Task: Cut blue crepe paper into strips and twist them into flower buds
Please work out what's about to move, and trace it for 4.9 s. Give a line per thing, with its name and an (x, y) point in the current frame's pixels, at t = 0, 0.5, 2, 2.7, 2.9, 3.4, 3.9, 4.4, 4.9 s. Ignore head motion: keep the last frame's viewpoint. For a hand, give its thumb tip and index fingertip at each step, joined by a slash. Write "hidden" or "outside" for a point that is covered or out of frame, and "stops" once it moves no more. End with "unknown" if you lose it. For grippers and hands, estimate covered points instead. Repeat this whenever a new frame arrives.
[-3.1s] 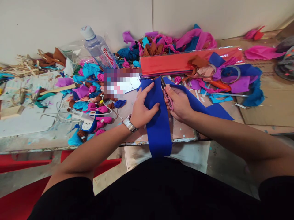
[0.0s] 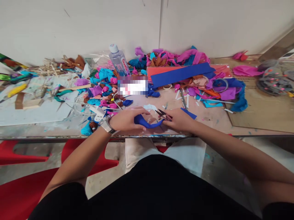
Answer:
long blue crepe paper strip: (156, 124) (157, 124) (155, 118) stops
small pink-handled scissors: (164, 115) (176, 92) (168, 96) stops
blue crepe paper flower bud: (156, 94) (156, 94) (159, 95) (159, 95) (159, 95) (159, 96) (161, 98) (162, 98) (160, 96)
left hand: (146, 126)/(151, 115) (128, 112)/(142, 107) (154, 98)/(153, 94) (156, 97)/(155, 96) (157, 98)/(155, 97) (157, 97)/(153, 95) (156, 99)/(155, 98) (157, 99)/(157, 100) (157, 96)/(156, 100)
right hand: (161, 122)/(158, 118) (174, 94)/(174, 99) (156, 100)/(157, 91) (156, 101)/(158, 96) (157, 99)/(157, 98) (157, 101)/(154, 94) (158, 100)/(156, 98) (158, 100)/(158, 98) (155, 101)/(157, 90)

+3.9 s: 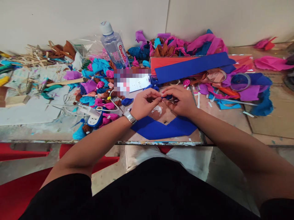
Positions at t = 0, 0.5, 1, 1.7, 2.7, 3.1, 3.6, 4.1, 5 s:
long blue crepe paper strip: (164, 131) (164, 131) (164, 131) (164, 131) (164, 131) (164, 131) (164, 131) (164, 131) (161, 139)
small pink-handled scissors: (175, 98) (175, 99) (175, 97) (179, 90) (176, 90) (174, 90) (174, 90) (175, 90) (178, 85)
blue crepe paper flower bud: (168, 97) (169, 97) (167, 95) (167, 90) (166, 91) (166, 91) (164, 91) (162, 91) (167, 89)
left hand: (162, 99)/(160, 97) (164, 99)/(162, 100) (164, 97)/(161, 100) (165, 95)/(163, 97) (165, 97)/(163, 101) (163, 98)/(161, 102) (165, 96)/(161, 102) (164, 97)/(159, 103) (168, 138)/(165, 130)
right hand: (164, 101)/(162, 97) (164, 100)/(164, 98) (161, 102)/(163, 87) (161, 96)/(165, 96) (160, 98)/(169, 98) (159, 97)/(166, 97) (160, 96)/(170, 96) (159, 97)/(166, 98) (168, 94)/(172, 92)

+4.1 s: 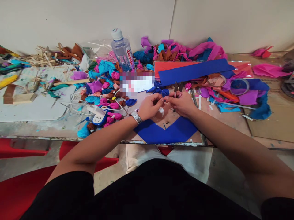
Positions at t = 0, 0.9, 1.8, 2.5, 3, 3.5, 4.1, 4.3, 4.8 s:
long blue crepe paper strip: (165, 136) (167, 135) (163, 113) (142, 116) (147, 115) (154, 113) (151, 117) (154, 125) (162, 117)
small pink-handled scissors: (178, 92) (180, 88) (193, 99) (188, 97) (193, 96) (204, 86) (194, 93) (201, 96) (201, 96)
left hand: (167, 98)/(162, 104) (171, 138)/(168, 130) (167, 105)/(157, 102) (120, 112)/(118, 111) (175, 125)/(175, 103) (161, 112)/(165, 109) (158, 114)/(157, 116) (164, 117)/(162, 121) (135, 129)/(139, 119)
right hand: (163, 99)/(169, 99) (170, 96)/(174, 95) (188, 116)/(184, 110) (179, 109)/(183, 105) (182, 107)/(184, 105) (193, 88)/(193, 92) (195, 96)/(194, 93) (188, 100)/(183, 92) (188, 103)/(187, 100)

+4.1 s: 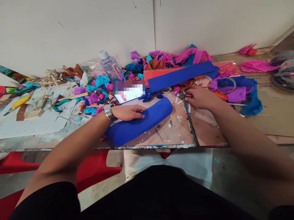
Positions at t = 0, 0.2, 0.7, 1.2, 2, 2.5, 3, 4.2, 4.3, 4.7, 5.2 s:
long blue crepe paper strip: (142, 122) (144, 129) (151, 121) (140, 114) (135, 117) stops
small pink-handled scissors: (185, 95) (191, 98) stops
left hand: (146, 119)/(148, 121) (152, 121)/(151, 125) (124, 134)/(130, 125) (110, 105)/(113, 101) (171, 134)/(165, 114) (170, 132)/(165, 112) (170, 129)/(166, 113) (169, 128)/(168, 112) (169, 128)/(168, 113) (169, 130)/(169, 115) (170, 132)/(169, 116)
right hand: (185, 99)/(185, 96) (174, 103)/(171, 96) (174, 106)/(175, 103) (164, 115)/(163, 108) (168, 109)/(169, 108) (166, 108)/(167, 108) (169, 108)/(166, 108) (169, 109)/(164, 111) (171, 109)/(164, 110) (174, 110)/(165, 111) (174, 110)/(164, 110)

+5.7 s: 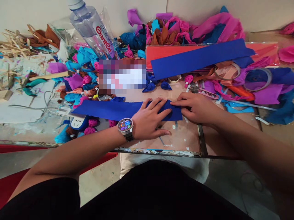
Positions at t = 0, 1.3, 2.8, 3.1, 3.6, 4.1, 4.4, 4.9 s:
left hand: (172, 135)/(170, 111) (171, 131)/(172, 107) (173, 128)/(170, 108) (172, 127)/(170, 107) (171, 121)/(169, 104) (171, 119)/(169, 104) (169, 120)/(170, 103) (171, 127)/(173, 109)
right hand: (182, 107)/(169, 106) (184, 105)/(176, 110) (182, 104)/(175, 106) (177, 108)/(171, 108) (175, 110)/(168, 110) (175, 110)/(168, 110) (176, 108)/(169, 108) (179, 106)/(168, 106)

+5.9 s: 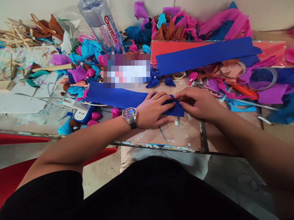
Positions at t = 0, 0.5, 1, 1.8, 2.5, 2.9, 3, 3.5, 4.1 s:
left hand: (175, 122)/(176, 105) (174, 123)/(176, 105) (171, 122)/(175, 106) (169, 114)/(169, 102) (170, 113)/(169, 103) (170, 115)/(173, 103) (171, 116)/(174, 103) stops
right hand: (181, 103)/(173, 100) (180, 103)/(172, 103) (179, 104)/(171, 102) (179, 105)/(171, 103) (179, 106)/(170, 104) (179, 106)/(170, 106) (179, 106)/(170, 106) (183, 103)/(172, 105) (186, 107)/(176, 112)

